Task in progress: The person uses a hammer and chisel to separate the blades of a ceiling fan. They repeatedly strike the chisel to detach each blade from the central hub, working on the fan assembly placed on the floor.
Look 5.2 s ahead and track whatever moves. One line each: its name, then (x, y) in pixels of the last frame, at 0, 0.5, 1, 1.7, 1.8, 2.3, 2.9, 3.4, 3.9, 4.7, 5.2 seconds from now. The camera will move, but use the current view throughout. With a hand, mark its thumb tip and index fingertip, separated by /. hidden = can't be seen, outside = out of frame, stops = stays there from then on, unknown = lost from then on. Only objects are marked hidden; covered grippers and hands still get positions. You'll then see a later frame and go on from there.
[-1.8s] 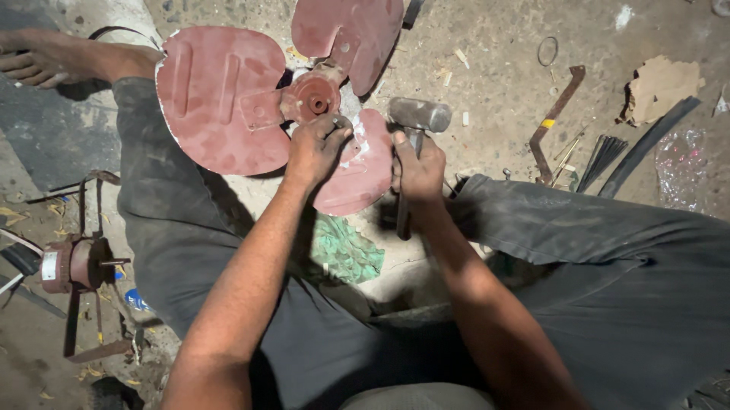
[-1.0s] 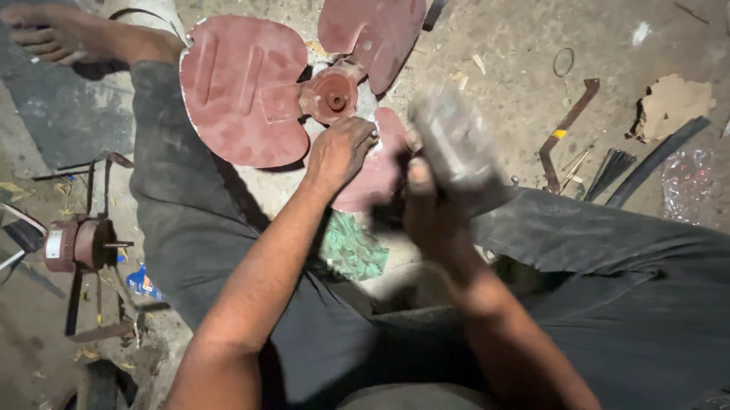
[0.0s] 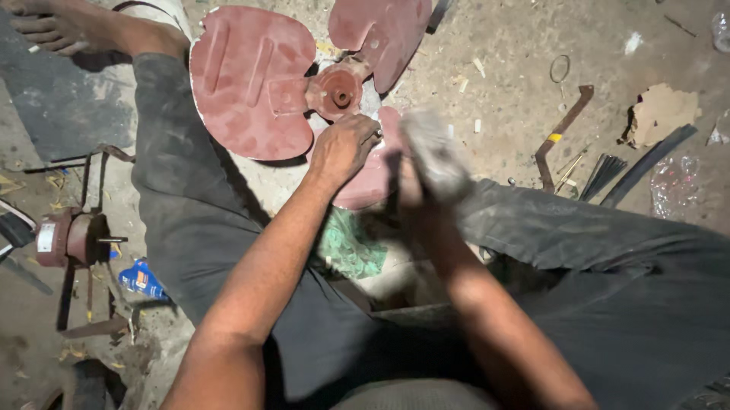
steel hammer: (431, 169) (430, 169) (432, 170) (411, 157) (432, 143) (476, 132) (423, 160) (420, 166) (423, 167) (423, 161) (431, 153)
small metal chisel: (378, 133) (376, 131) (376, 134) (375, 132) (373, 133) (378, 133) (379, 136) (374, 123) (359, 108) (372, 121) (371, 121)
left hand: (375, 139)/(373, 130) (374, 138)/(371, 127) (375, 139)/(371, 132) (371, 136)/(371, 127) (372, 139)/(367, 133) (375, 136)/(370, 130) (379, 144)/(373, 138) (369, 128)/(369, 121) (358, 104)/(355, 94) (371, 118)/(367, 113) (372, 123)/(369, 116)
right hand: (400, 157)/(409, 153) (399, 166)/(411, 149) (398, 156)/(412, 136) (393, 163)/(405, 142) (407, 159)/(410, 151) (436, 149)/(441, 136) (408, 170)/(415, 164) (409, 174)/(416, 168) (408, 175)/(416, 170) (408, 167)/(412, 164) (410, 154)/(416, 164)

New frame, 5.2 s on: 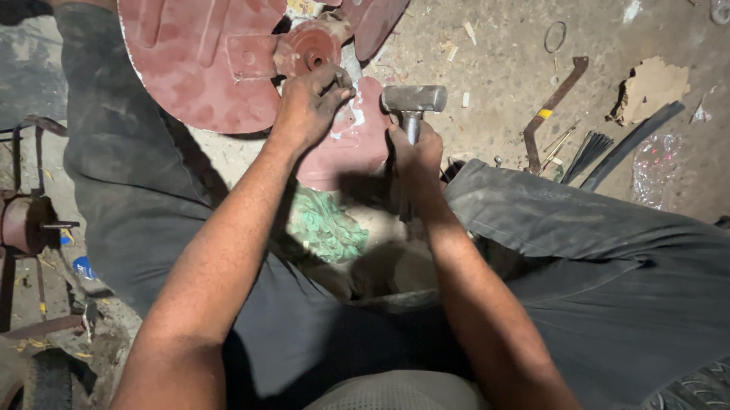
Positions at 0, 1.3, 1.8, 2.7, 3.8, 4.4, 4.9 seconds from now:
steel hammer: (412, 125) (434, 84) (404, 108) (390, 133) (394, 121) (389, 113) (395, 106)
small metal chisel: (347, 89) (349, 90) (353, 93) hidden (364, 109) (348, 147) (336, 175)
red three-blade fan assembly: (314, 52) (314, 52) (314, 52) (315, 53) (333, 66) (327, 51) (317, 73)
left hand: (348, 91)/(344, 83) (350, 101)/(346, 93) (353, 108)/(352, 97) (360, 103)/(364, 98) (368, 118)/(358, 114) (343, 70)/(341, 60) (332, 180)/(333, 172)
right hand: (390, 126)/(396, 137) (394, 113)/(409, 103) (388, 123)/(386, 136) (368, 145)/(382, 148) (365, 136)/(383, 135) (375, 125)/(386, 128) (374, 118)/(383, 120)

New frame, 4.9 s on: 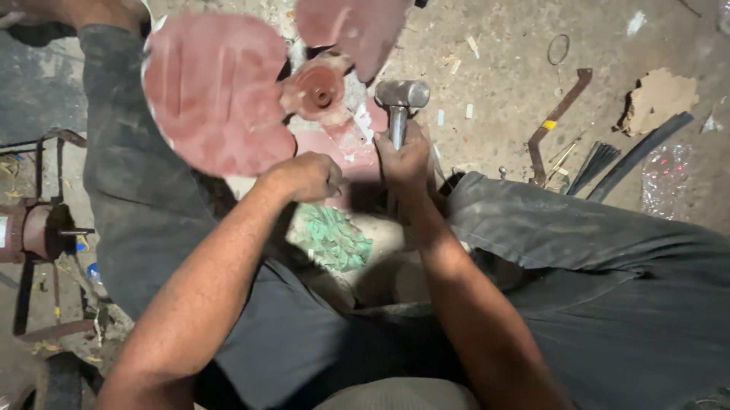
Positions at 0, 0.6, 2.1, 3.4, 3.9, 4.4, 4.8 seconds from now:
steel hammer: (397, 123) (408, 117) (402, 105) (467, 94) (391, 222) (395, 218) (395, 194)
small metal chisel: (339, 189) (331, 88) (348, 91) (362, 113) stops
left hand: (335, 194)/(335, 186) (347, 98)/(340, 87) (355, 101)/(346, 89) (363, 122)/(366, 113) (363, 124)/(364, 114) (361, 125)/(363, 112) (360, 126)/(361, 118)
right hand: (376, 134)/(385, 136) (390, 129)/(394, 129) (377, 120)/(397, 108) (414, 96)/(414, 98) (396, 146)/(402, 130) (386, 159)/(410, 125) (384, 153)/(397, 130)

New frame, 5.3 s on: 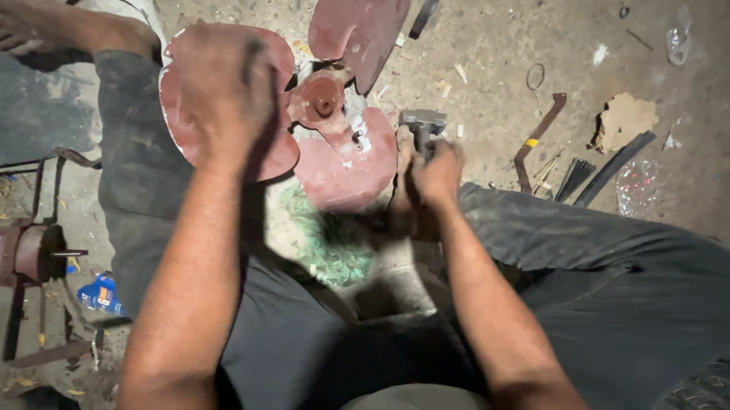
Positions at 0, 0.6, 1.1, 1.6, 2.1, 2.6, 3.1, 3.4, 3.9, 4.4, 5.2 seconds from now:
steel hammer: (423, 139) (377, 116) stops
small metal chisel: (358, 138) hidden hidden (362, 105) (364, 139) (358, 113) (375, 130) (372, 128) hidden hidden hidden
left hand: (266, 53)/(256, 43) (237, 47)/(202, 29) (240, 48)/(209, 31) (236, 41)/(206, 30) (245, 37)/(213, 32) (238, 44)/(210, 33) (241, 42)/(212, 29) (234, 40)/(208, 29) (240, 37)/(212, 24) (242, 40)/(214, 29) (241, 36)/(215, 18)
right hand: (406, 150)/(423, 137) (356, 118)/(367, 116) (351, 125)/(361, 123) (364, 110)/(373, 112) (370, 118)/(380, 118) (369, 115)/(383, 116) (365, 118)/(379, 119) (369, 113)/(382, 113) (365, 114)/(381, 113) (361, 119)/(377, 114) (367, 128)/(385, 133)

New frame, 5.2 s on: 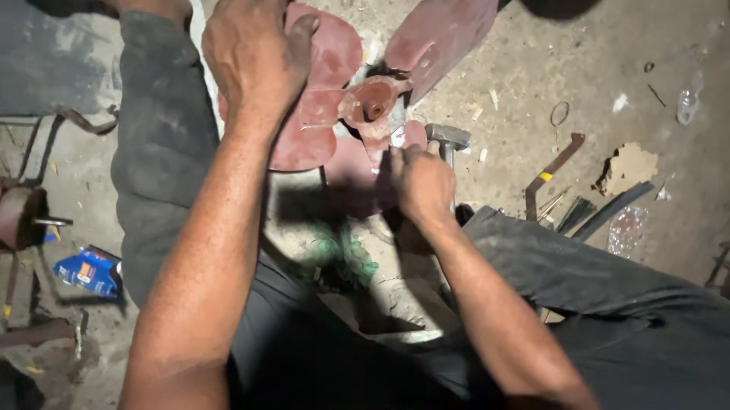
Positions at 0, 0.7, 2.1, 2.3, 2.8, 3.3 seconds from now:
small metal chisel: hidden (418, 157) (405, 205) (415, 205) (439, 206) (460, 206)
red three-blade fan assembly: (372, 105) hidden (369, 94) (370, 97) (372, 101) (396, 110)
right hand: (401, 141)/(414, 149) (440, 160)/(430, 160) (403, 186)/(409, 204) (420, 182)/(428, 200) (460, 175)/(469, 177) (460, 181)/(462, 173)

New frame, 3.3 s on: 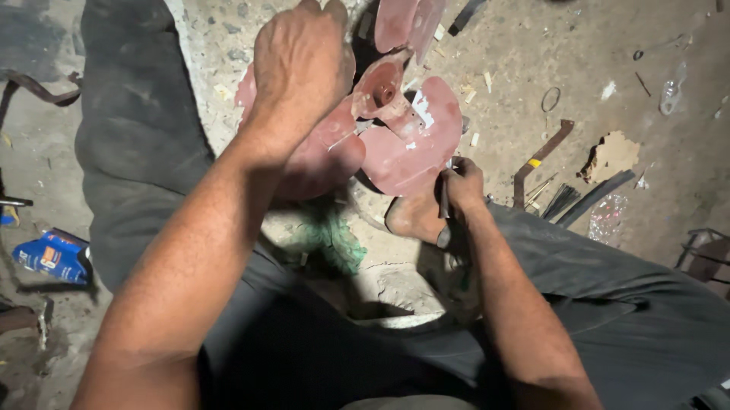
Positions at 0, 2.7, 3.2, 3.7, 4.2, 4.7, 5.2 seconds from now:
steel hammer: hidden (641, 107) (430, 144) (402, 155) (420, 159) (439, 167) (446, 167)
small metal chisel: (445, 194) hidden hidden (328, 9) (387, 103) (389, 110) (389, 104)
red three-blade fan assembly: (383, 89) (357, 86) (353, 85) (363, 91) (378, 89) stops
left hand: (327, 42)/(324, 26) (315, 19)/(298, 12) (313, 13)/outside (332, 28)/(323, 3) (386, 116)/(394, 102) (386, 121)/(390, 108) (386, 117)/(387, 108)
right hand: (446, 168)/(447, 160) (553, 154)/(513, 178) (421, 161)/(439, 156) (396, 167)/(398, 177) (400, 170)/(405, 168) (425, 172)/(421, 171) (426, 171)/(451, 141)

